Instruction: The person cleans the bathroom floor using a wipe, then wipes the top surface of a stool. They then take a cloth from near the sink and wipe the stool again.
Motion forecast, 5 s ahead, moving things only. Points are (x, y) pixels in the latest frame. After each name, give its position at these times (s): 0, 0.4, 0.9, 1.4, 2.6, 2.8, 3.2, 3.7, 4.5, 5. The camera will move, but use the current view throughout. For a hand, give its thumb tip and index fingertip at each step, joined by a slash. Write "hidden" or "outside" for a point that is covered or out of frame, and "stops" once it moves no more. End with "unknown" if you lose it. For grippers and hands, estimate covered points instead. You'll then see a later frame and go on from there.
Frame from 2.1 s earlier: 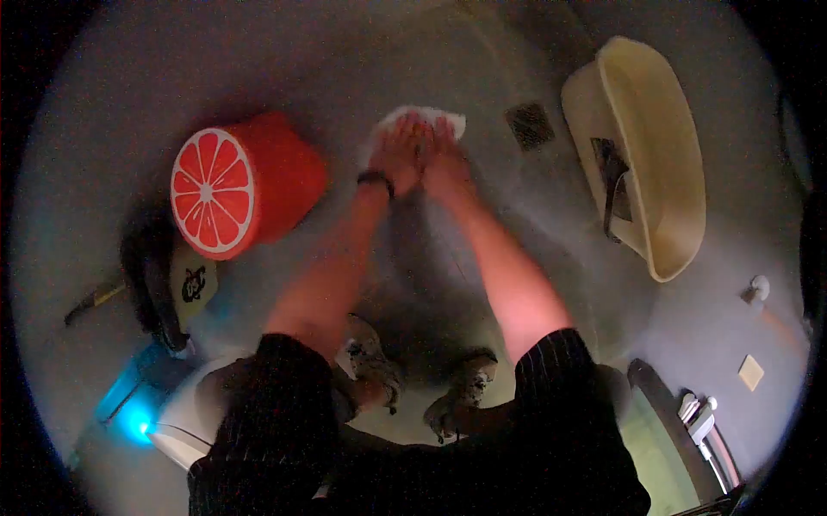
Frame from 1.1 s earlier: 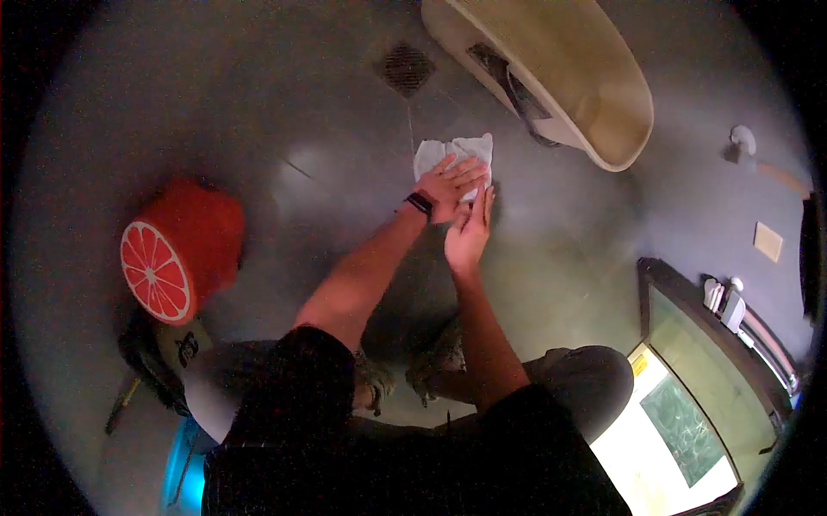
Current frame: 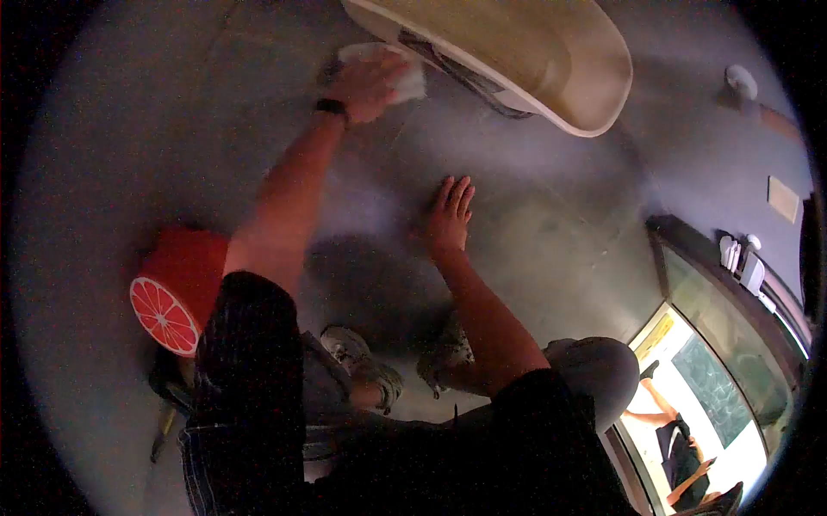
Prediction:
white cleaning wipe: (384, 72) (452, 111) (275, 63) (261, 102) (230, 118) (180, 188) (244, 191) (287, 219) (279, 235) (302, 247)
left hand: (387, 103)/(409, 85) (461, 153)/(468, 113) (322, 77)/(291, 53) (307, 127)/(282, 96) (255, 130)/(231, 109) (215, 164)/(191, 164) (295, 192)/(259, 177) (295, 247)/(284, 241) (262, 267)/(258, 262) (278, 271)/(267, 265)
right hand: (414, 232)/(456, 179) (418, 227)/(456, 174) (415, 223)/(454, 181) (415, 225)/(447, 180) (421, 230)/(450, 178) (424, 221)/(452, 180) (417, 236)/(452, 180) (364, 213)/(367, 177) (302, 195)/(306, 195) (322, 208)/(327, 196)

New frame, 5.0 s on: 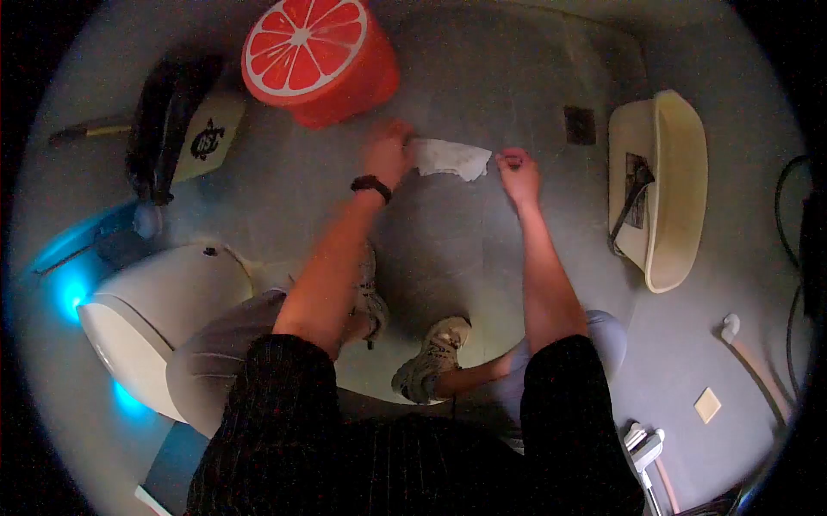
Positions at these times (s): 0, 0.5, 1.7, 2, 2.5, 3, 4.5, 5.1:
white cleaning wipe: (451, 159) (438, 144) (566, 56) (555, 33) (508, 71) hidden (295, 199) (319, 173)
red stool with citrus slice top: (318, 57) (318, 57) (318, 57) (318, 57) (318, 57) (318, 57) (424, 130) (431, 130)
left hand: (414, 147)/(411, 134) (467, 160)/(446, 136) (559, 70)/(563, 56) (553, 46)/(562, 30) (511, 90)/(515, 61) (405, 175)/(394, 139) (337, 131)/(355, 122) (324, 159)/(310, 157)
right hand: (497, 158)/(503, 157) (494, 201)/(534, 163) (497, 204)/(536, 170) (497, 200)/(532, 171) (498, 203)/(539, 168) (497, 207)/(535, 169) (475, 166)/(500, 132) (461, 178)/(512, 128)

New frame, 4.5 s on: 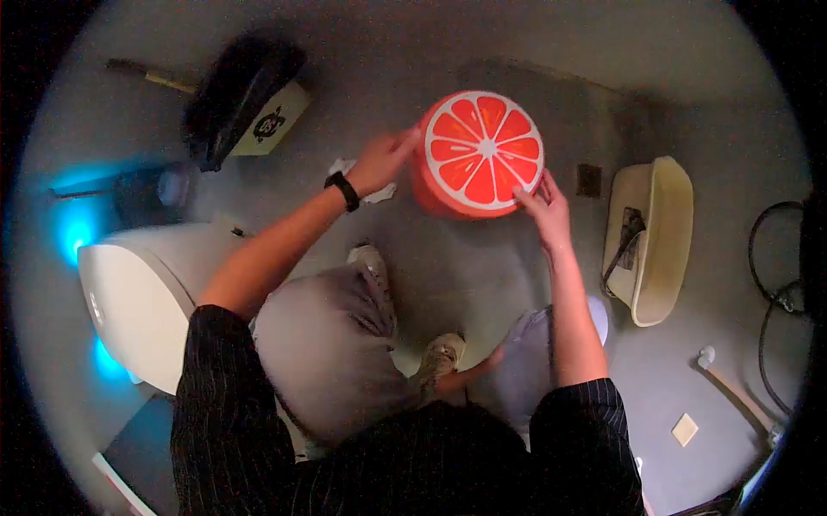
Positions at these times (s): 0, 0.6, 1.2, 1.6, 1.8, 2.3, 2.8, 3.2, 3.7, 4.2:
white cleaning wipe: (364, 184) (366, 173) (371, 158) (483, 125) (484, 126) (494, 127) (513, 126) (482, 151) (487, 151) (480, 152)
left hand: (422, 136)/(427, 133) (372, 162)/(357, 158) (364, 150)/(360, 150) (462, 160)/(466, 145) (455, 148)/(463, 140) (469, 147)/(482, 128) (483, 136)/(473, 130) (439, 119)/(431, 116) (431, 126)/(433, 117) (429, 115)/(424, 112)
right hand: (517, 188)/(536, 166) (500, 198)/(545, 165) (504, 193)/(549, 159) (485, 193)/(506, 158) (494, 199)/(527, 160) (494, 202)/(538, 161) (506, 187)/(545, 156) (510, 167)/(513, 146) (530, 171)/(535, 158) (507, 175)/(518, 175)

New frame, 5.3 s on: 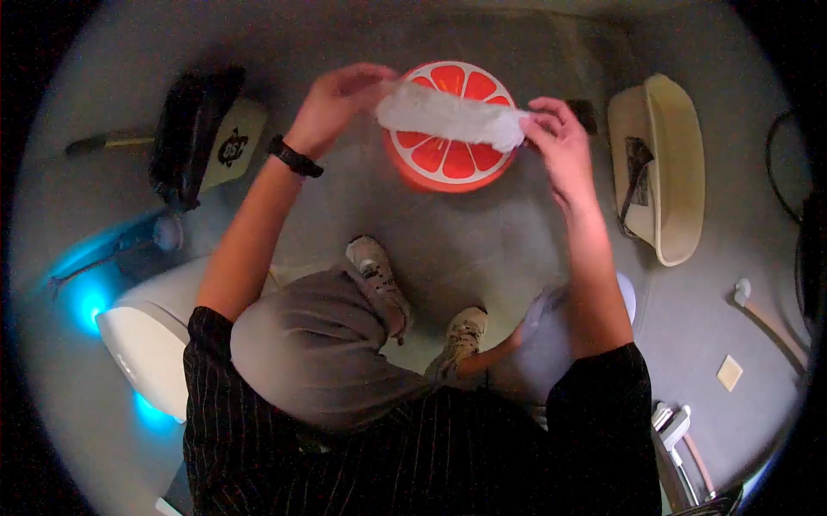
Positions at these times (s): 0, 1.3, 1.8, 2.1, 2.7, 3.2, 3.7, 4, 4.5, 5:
white cleaning wipe: (451, 117) (451, 143) (439, 130) (438, 130) (424, 73) (425, 74) (440, 64) (448, 60) (417, 79) (392, 105)
left hand: (386, 90)/(392, 79) (379, 123)/(377, 114) (405, 108)/(398, 99) (433, 130)/(417, 131) (426, 103)/(422, 86) (457, 132)/(447, 69) (474, 121)/(463, 58) (471, 128)/(470, 66) (427, 138)/(425, 74) (398, 182)/(399, 116)
right hand: (522, 123)/(528, 108) (524, 160)/(522, 154) (484, 134)/(482, 121) (482, 118)/(484, 108) (504, 146)/(527, 133) (485, 155)/(522, 133) stops

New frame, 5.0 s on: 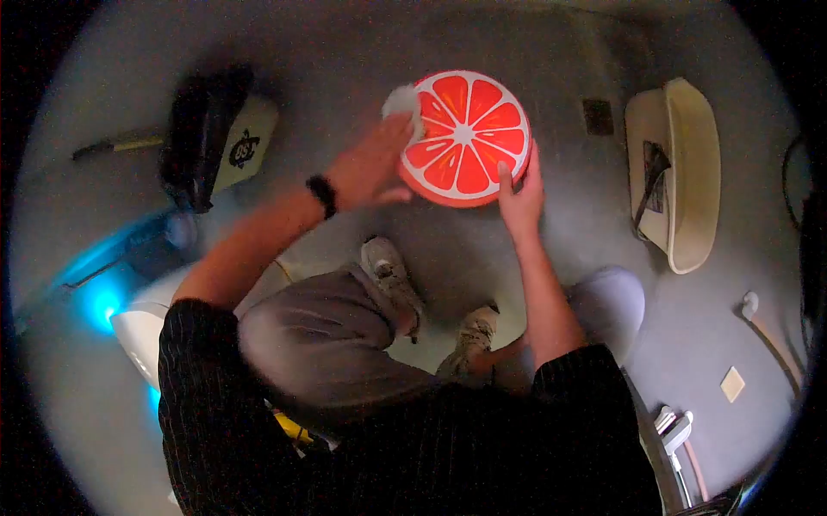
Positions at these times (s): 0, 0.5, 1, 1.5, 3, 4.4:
white cleaning wipe: (404, 115) (403, 156) (418, 162) (426, 96) (526, 139) (503, 177)
left hand: (411, 194)/(412, 126) (401, 224)/(413, 160) (409, 223)/(428, 165) (434, 183)/(445, 128) (483, 149)/(506, 116) (419, 190)/(447, 135)
right hand: (501, 163)/(534, 142) (498, 165)/(530, 144) (499, 167)/(529, 144) (498, 167)/(528, 143) (519, 168)/(563, 145) (488, 189)/(485, 169)

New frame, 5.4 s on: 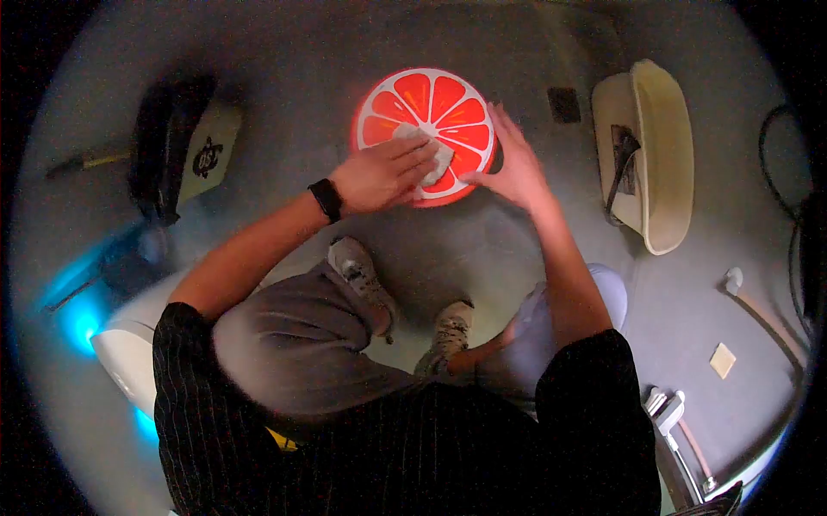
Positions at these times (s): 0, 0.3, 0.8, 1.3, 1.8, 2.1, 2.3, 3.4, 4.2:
white cleaning wipe: (424, 155) (457, 105) (380, 105) (422, 200) (404, 187) (365, 138) (390, 175) (370, 174) (384, 175)
left hand: (414, 197)/(443, 162) (450, 159)/(476, 110) (380, 143)/(389, 99) (404, 241)/(430, 203) (391, 235)/(419, 190) (359, 198)/(380, 142) (387, 232)/(407, 177) (352, 238)/(388, 192) (351, 228)/(388, 195)
right hand: (472, 164)/(495, 107) (469, 181)/(494, 105) stops

